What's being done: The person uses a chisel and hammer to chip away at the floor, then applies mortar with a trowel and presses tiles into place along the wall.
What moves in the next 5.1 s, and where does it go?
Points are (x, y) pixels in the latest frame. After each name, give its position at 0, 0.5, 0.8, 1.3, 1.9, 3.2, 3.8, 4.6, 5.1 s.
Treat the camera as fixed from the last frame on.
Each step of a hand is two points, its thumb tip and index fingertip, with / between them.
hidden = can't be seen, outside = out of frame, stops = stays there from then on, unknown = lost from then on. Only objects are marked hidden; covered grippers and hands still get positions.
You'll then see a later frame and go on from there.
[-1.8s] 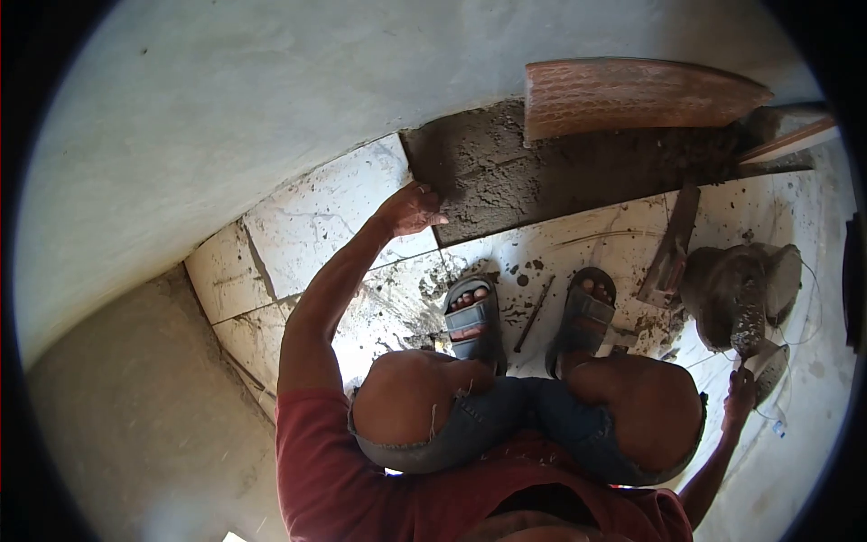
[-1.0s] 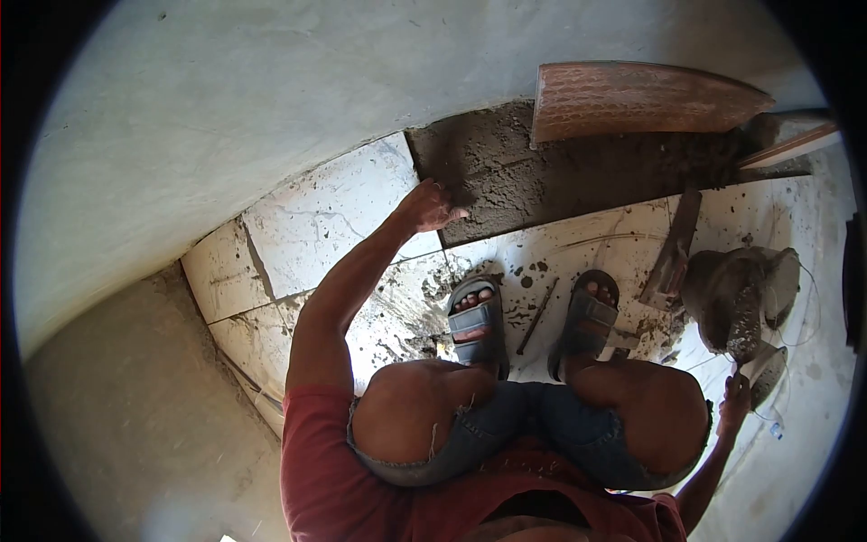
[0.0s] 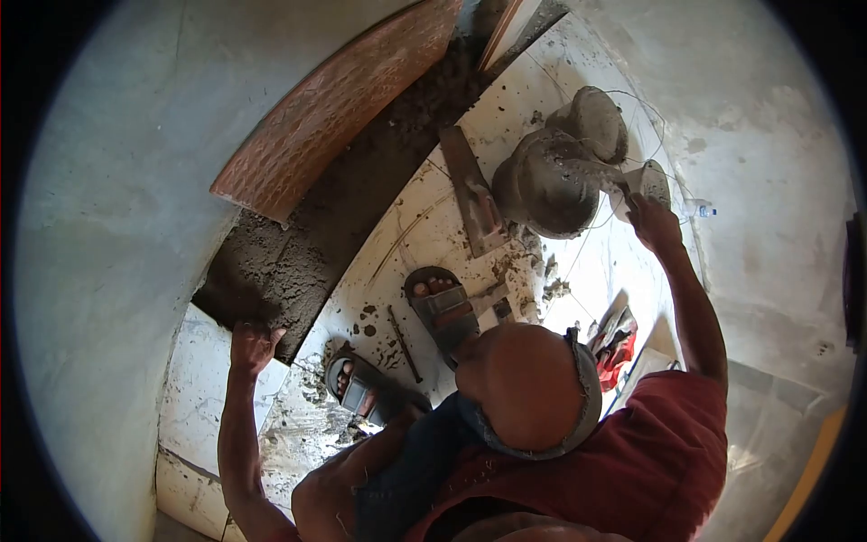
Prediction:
metal mortar trowel: (596, 175) (571, 168) (557, 189) (567, 193) (485, 220) (273, 306) (272, 306) (269, 315) (276, 328)
left hand: (283, 328)/(266, 331) (282, 328)/(266, 333) (280, 327)/(265, 329) (280, 328)/(265, 330) (268, 341)/(262, 332) (272, 341)/(265, 340) (272, 344)/(267, 343) (266, 347)/(261, 345) (265, 347)/(260, 347)
right hand: (631, 210)/(634, 195) (597, 192)/(586, 175) (585, 203)/(584, 205) (596, 212)/(593, 223) (537, 241)/(532, 242) (310, 331)/(312, 320) (308, 332)/(309, 312) (302, 357)/(303, 332) (307, 364)/(307, 341)

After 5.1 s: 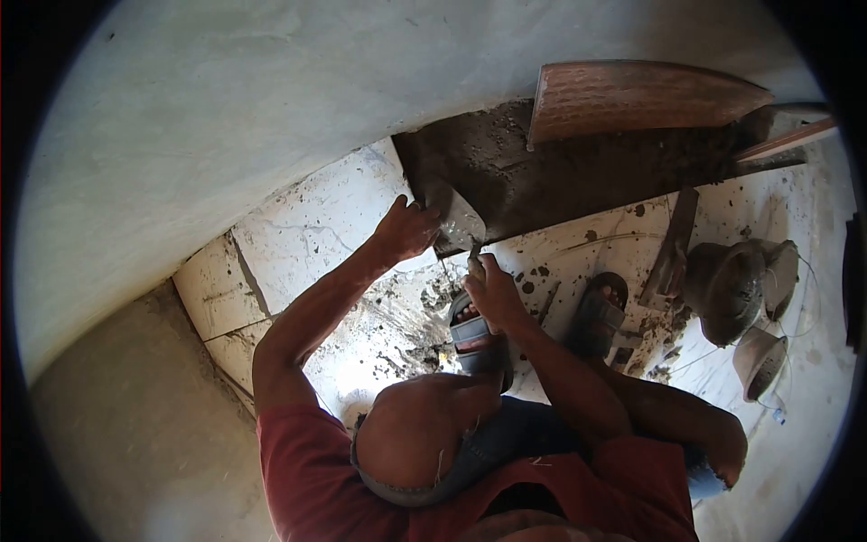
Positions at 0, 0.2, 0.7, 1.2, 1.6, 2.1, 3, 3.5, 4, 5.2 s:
metal mortar trowel: (462, 222) (463, 220) (462, 226) (475, 203) (467, 202) (452, 215) (472, 212) (441, 163) (479, 156) (485, 217)
right hand: (467, 274)/(479, 256) (466, 275)/(479, 260) (470, 274)/(481, 257) (471, 260)/(483, 243) (465, 257)/(478, 242) (459, 261)/(469, 241) (516, 219)/(516, 209) (471, 178)/(477, 174) (512, 185)/(517, 182) (530, 220)/(537, 221)

